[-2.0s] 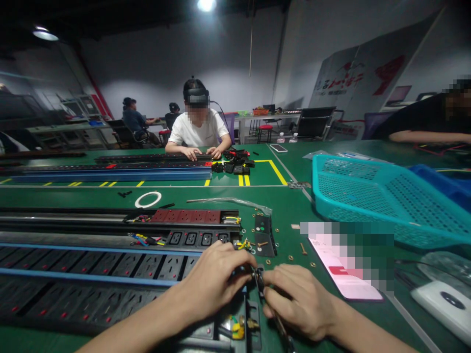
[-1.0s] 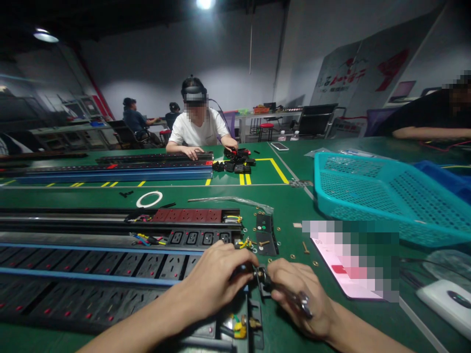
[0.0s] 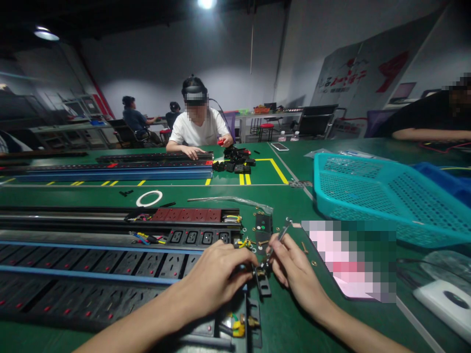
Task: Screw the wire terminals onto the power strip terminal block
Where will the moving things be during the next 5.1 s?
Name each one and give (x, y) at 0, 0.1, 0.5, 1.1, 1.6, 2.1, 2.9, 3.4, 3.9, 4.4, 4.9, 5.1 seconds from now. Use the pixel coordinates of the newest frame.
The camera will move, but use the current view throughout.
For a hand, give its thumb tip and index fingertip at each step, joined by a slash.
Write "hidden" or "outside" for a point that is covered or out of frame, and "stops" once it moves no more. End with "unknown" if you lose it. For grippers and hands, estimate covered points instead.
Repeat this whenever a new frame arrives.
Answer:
small metal wrench: (277, 242) (287, 241) (288, 303) (277, 251) (288, 263) (278, 287) (278, 298) (280, 283) (282, 243) (273, 308) (279, 245) (286, 277)
right hand: (272, 241)/(268, 251) (279, 244)/(273, 250) (270, 290)/(261, 287) (265, 266)/(262, 269) (274, 268)/(268, 266) (266, 287)/(261, 281) (268, 294)/(260, 284) (266, 284)/(264, 280) (270, 251)/(267, 256) (264, 292)/(258, 285) (268, 252)/(267, 259) (270, 278)/(264, 276)

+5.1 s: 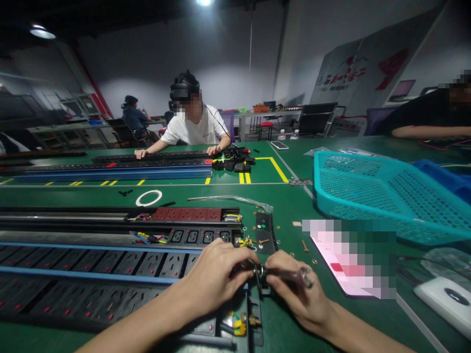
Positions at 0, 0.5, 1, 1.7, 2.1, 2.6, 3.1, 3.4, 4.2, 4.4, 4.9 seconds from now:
small metal wrench: (287, 276) (279, 262) (272, 242) (288, 258) (272, 314) (271, 242) (274, 313) (277, 297) (283, 283) (286, 310) (265, 315)
left hand: (250, 275)/(257, 267) (249, 275)/(258, 268) (247, 273)/(265, 274) (248, 272)/(263, 271) (248, 271)/(262, 272) stops
right hand: (271, 277)/(265, 275) (266, 270)/(264, 271) (261, 254)/(264, 266) (273, 263)/(269, 263) (265, 299)/(259, 287) (263, 245)/(265, 255) (267, 298)/(261, 292) (267, 288)/(261, 286) (272, 285)/(267, 284) (271, 294)/(261, 289) (265, 308)/(259, 301)

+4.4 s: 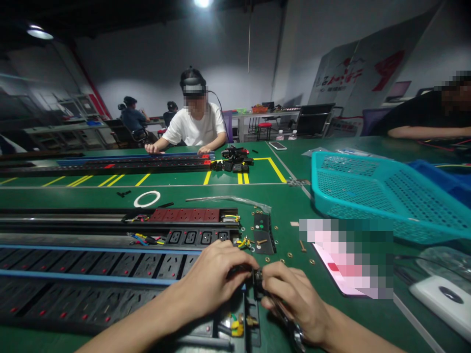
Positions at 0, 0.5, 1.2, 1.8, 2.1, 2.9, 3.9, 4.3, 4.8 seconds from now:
small metal wrench: (283, 310) (262, 316) (277, 261) (288, 264) (264, 317) (278, 279) (274, 315) (271, 313) (272, 242)
right hand: (268, 294)/(258, 290) (263, 308)/(256, 301) (266, 271)/(263, 272) (273, 267)/(269, 271) (263, 308)/(254, 302) (267, 280)/(261, 279) (265, 301)/(256, 296) (264, 297)/(256, 293) (265, 245)/(264, 254)

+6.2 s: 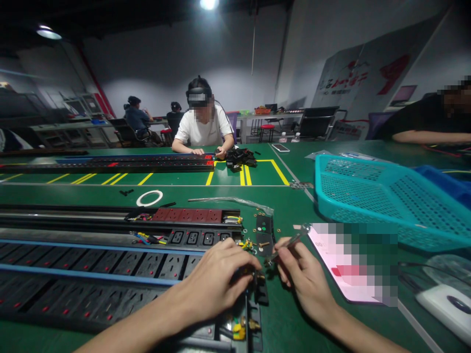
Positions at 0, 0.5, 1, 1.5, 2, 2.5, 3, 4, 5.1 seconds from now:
small metal wrench: (287, 245) (263, 319) (273, 245) (282, 308) (281, 288) (284, 245) (263, 319) (285, 309) (275, 247)
right hand: (277, 248)/(272, 252) (265, 313)/(259, 306) (264, 252)/(263, 261) (271, 294)/(262, 287) (270, 285)/(263, 282) (274, 250)/(268, 254) (265, 310)/(256, 304) (271, 297)/(261, 289) (265, 253)/(262, 265)

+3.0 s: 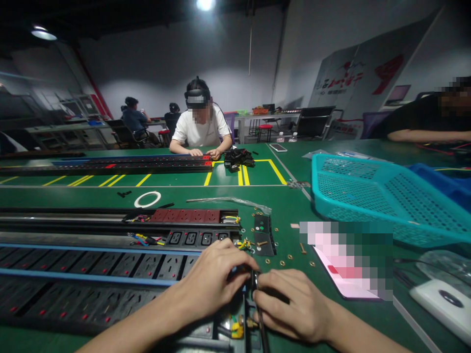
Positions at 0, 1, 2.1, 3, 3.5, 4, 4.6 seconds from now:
small metal wrench: (261, 318) (281, 307) (272, 246) (279, 256) (290, 254) (282, 247) (290, 262)
right hand: (262, 309)/(254, 303) (268, 295)/(258, 287) (262, 252)/(260, 264) (265, 265)/(264, 261) (275, 256)/(274, 263) (271, 249)/(269, 251) (274, 260)/(276, 260)

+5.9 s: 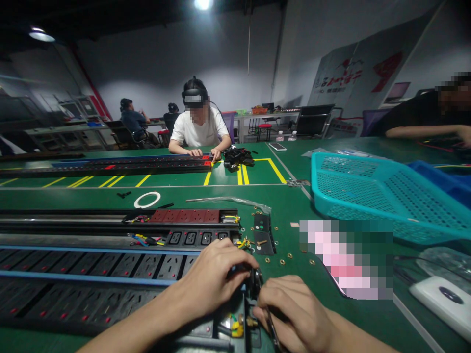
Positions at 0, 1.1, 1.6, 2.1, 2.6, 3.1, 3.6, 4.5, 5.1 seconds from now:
small metal wrench: (269, 320) (291, 256) (266, 316) (282, 250) (292, 243) (269, 250) (265, 254) (275, 244) (284, 258)
right hand: (261, 305)/(259, 315) (272, 258)/(269, 262) (260, 313)/(257, 296) (263, 256)/(263, 263) (284, 238)/(277, 246) (276, 262)/(273, 263) (279, 265)/(269, 263) (265, 283)/(273, 267) (263, 277)/(280, 278)

